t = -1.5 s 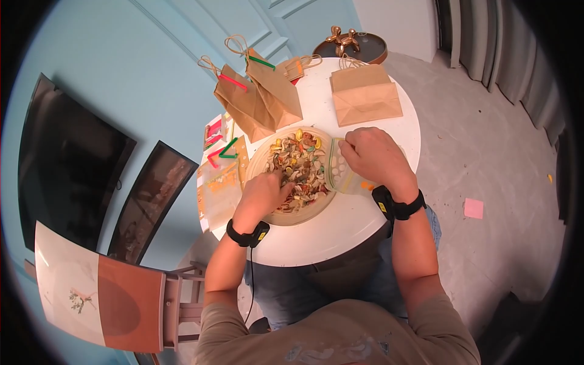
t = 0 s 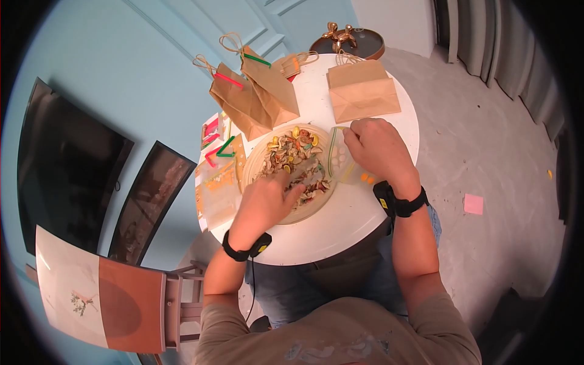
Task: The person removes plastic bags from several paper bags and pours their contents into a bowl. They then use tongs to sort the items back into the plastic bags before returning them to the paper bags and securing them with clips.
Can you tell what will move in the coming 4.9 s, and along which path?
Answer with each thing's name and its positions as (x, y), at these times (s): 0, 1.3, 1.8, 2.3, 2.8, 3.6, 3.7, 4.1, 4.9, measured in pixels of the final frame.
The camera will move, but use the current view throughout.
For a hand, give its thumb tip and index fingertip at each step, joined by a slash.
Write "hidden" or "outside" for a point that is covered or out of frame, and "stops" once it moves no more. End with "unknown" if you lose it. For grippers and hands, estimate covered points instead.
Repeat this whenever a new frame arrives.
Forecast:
metal tongs: (297, 176) (286, 177) (261, 169) (270, 180) (270, 179) (292, 158) (284, 166) (278, 187) (277, 179)
left hand: (301, 187)/(284, 186) (295, 182)/(280, 183) (258, 173)/(250, 185) (276, 185)/(264, 186) (272, 181)/(261, 185) (293, 172)/(277, 169) (284, 178)/(269, 176) (289, 190)/(273, 194) (277, 185)/(265, 189)
right hand: (349, 131)/(358, 142) (351, 128)/(360, 140) (352, 130)/(361, 142) (349, 133)/(358, 143) (347, 136)/(356, 146) (343, 139)/(351, 149) stops

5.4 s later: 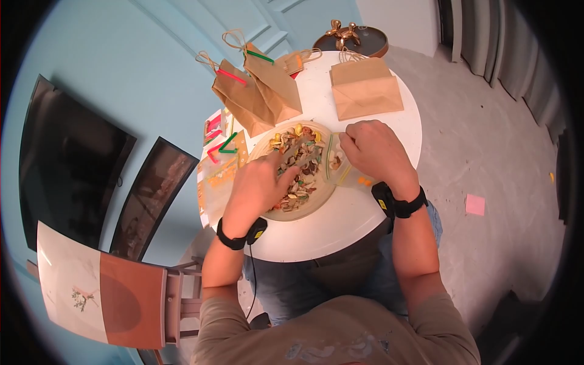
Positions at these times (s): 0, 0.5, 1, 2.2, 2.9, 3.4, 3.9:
metal tongs: (292, 159) (274, 202) (275, 191) (299, 169) (259, 183) (264, 182) (265, 181)
left hand: (294, 171)/(278, 168) (282, 210)/(268, 204) (280, 197)/(269, 194) (308, 178)/(293, 172) (256, 188)/(244, 201) (271, 188)/(258, 190) (270, 187)/(258, 190)

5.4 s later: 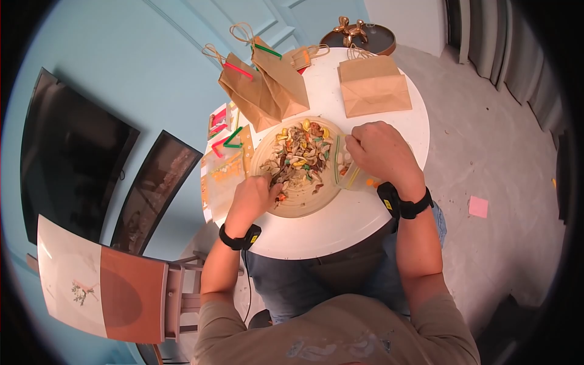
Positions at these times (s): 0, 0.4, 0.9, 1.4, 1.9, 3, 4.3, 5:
metal tongs: (276, 181) (277, 182) (305, 163) (262, 158) (275, 172) (308, 159) (267, 190) (296, 134)
left hand: (281, 187)/(266, 189) (278, 187)/(267, 190) (305, 174)/(288, 176) (262, 163)/(250, 175) (280, 179)/(265, 182) (309, 173)/(291, 173) (266, 202)/(255, 194) (294, 138)/(284, 137)

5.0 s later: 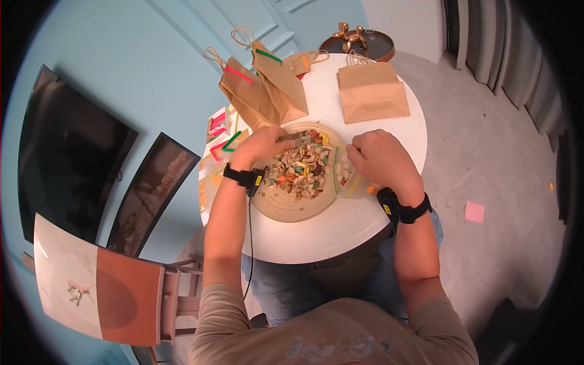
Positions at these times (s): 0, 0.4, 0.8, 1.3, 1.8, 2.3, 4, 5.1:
metal tongs: (295, 140) (270, 143) (273, 163) (278, 170) (273, 169) (287, 160) (272, 179) (280, 155)
left hand: (294, 143)/(283, 142) (267, 147)/(259, 149) (268, 165)/(259, 172) (273, 176)/(263, 177) (269, 174)/(259, 176) (283, 168)/(269, 171) (270, 185)/(261, 187) (278, 164)/(266, 164)

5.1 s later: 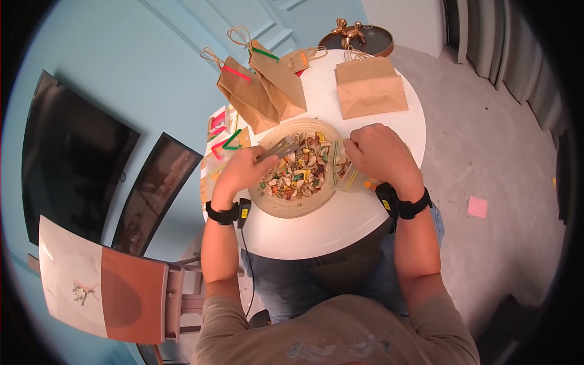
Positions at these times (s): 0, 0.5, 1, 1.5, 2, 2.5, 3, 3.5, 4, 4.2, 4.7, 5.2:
metal tongs: (277, 151) (284, 167) (286, 166) (279, 165) (309, 166) (273, 150) (290, 160) (283, 163) (294, 157) (320, 161) (288, 190) (284, 178)
left hand: (276, 160)/(264, 161) (278, 171)/(269, 178) (283, 172)/(272, 176) (274, 172)/(267, 175) (309, 175)/(297, 169) (272, 154)/(261, 167) (290, 165)/(278, 167) (286, 167)/(275, 169) (291, 165)/(279, 165) (315, 172)/(304, 164) (297, 196)/(281, 191) (287, 184)/(274, 187)

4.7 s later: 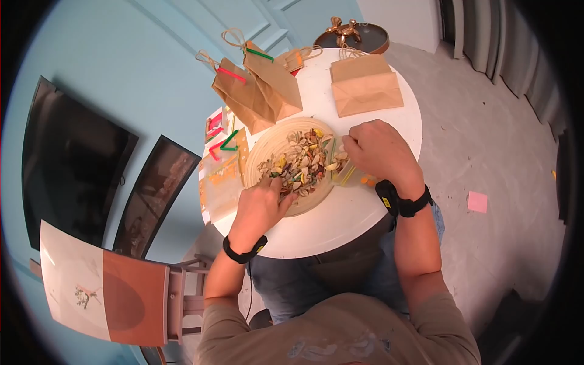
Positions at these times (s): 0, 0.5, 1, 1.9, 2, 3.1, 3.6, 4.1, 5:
metal tongs: (285, 189) (280, 178) (275, 180) (261, 164) (251, 170) (276, 172) (294, 156) (307, 146) (284, 157)
clear zip bag with green seal: (350, 163) (348, 165) (346, 165) (348, 164) (348, 164) (348, 165) (347, 166) (362, 151) (361, 152)
left hand: (294, 195)/(278, 190) (283, 183)/(271, 186) (277, 185)/(267, 190) (257, 171)/(246, 178) (247, 174)/(238, 187) (276, 178)/(269, 179) (290, 165)/(280, 169) (312, 154)/(295, 156) (288, 160)/(272, 163)
right hand: (350, 138)/(360, 148) (347, 140)/(357, 149) (346, 141)/(356, 151) (347, 140)/(357, 150) (348, 140)/(358, 150) (347, 141)/(356, 151) (346, 141)/(355, 151) (369, 126)/(375, 135) (367, 129)/(374, 137)

